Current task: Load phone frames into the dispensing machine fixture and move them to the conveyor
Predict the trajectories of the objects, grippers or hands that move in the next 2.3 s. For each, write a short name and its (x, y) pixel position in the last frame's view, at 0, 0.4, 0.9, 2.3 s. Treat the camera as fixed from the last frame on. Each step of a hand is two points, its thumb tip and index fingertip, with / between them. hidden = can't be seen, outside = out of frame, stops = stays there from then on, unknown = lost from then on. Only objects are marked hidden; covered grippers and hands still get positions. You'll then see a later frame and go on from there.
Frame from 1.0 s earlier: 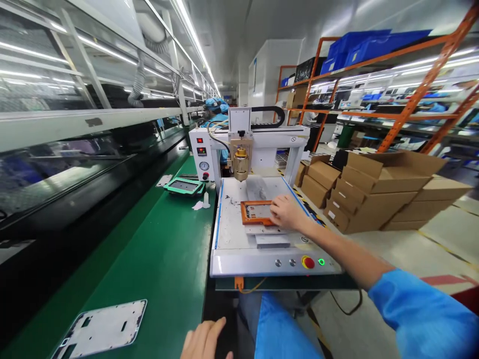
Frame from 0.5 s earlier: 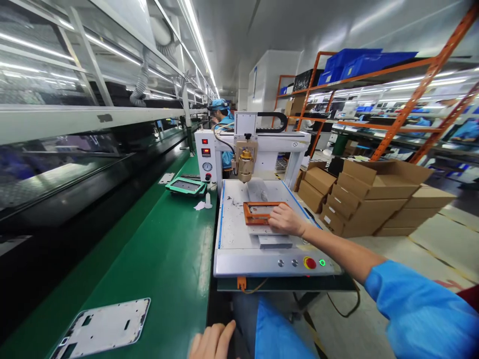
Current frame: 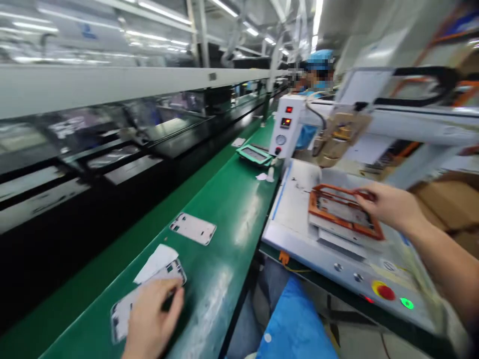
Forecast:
white cleaning wipe: (156, 262) (157, 260) (224, 239) (315, 178)
orange hinged fixture: (344, 211) (335, 210) (345, 211) (345, 211)
left hand: (179, 292)/(179, 287) (153, 257)/(150, 259) (238, 236)/(229, 237) (275, 270)/(279, 264)
right hand: (347, 195)/(350, 193) (338, 225)/(338, 217) (315, 242)/(311, 228) (318, 170)/(319, 174)

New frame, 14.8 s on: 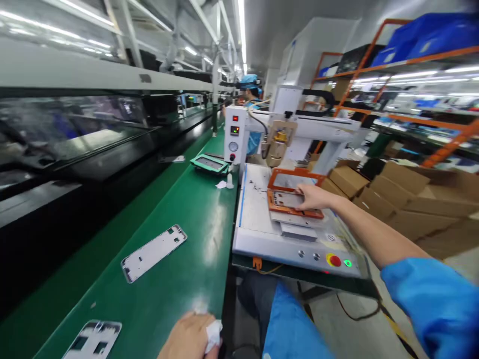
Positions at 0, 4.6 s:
left hand: (205, 339)/(208, 345) (213, 332)/(207, 349)
right hand: (298, 207)/(301, 195) (270, 301)/(269, 300)

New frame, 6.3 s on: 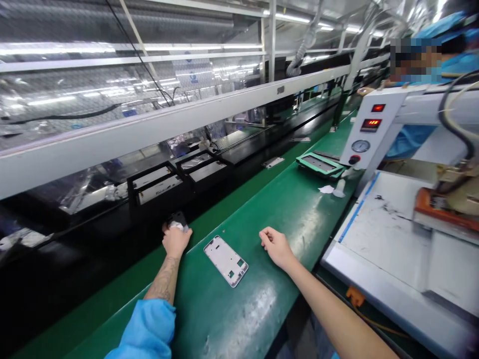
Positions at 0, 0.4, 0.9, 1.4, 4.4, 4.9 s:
white cleaning wipe: (177, 226) (161, 264) (143, 325) (144, 326) hidden hidden
orange hinged fixture: (453, 214) (453, 214) (453, 214) (453, 214) (453, 214) outside
silver phone frame: (226, 260) (226, 260) (226, 260) (209, 277) hidden hidden
silver phone frame: (177, 220) (178, 252) (157, 294) (155, 296) hidden (226, 229)
left hand: (191, 228)/(175, 225) (177, 274)/(169, 264) (165, 318)/(154, 317) (166, 319)/(153, 314) unknown
right hand: (260, 232)/(262, 240) (247, 275)/(247, 253) (244, 332)/(225, 303) (225, 281)/(203, 246) outside outside

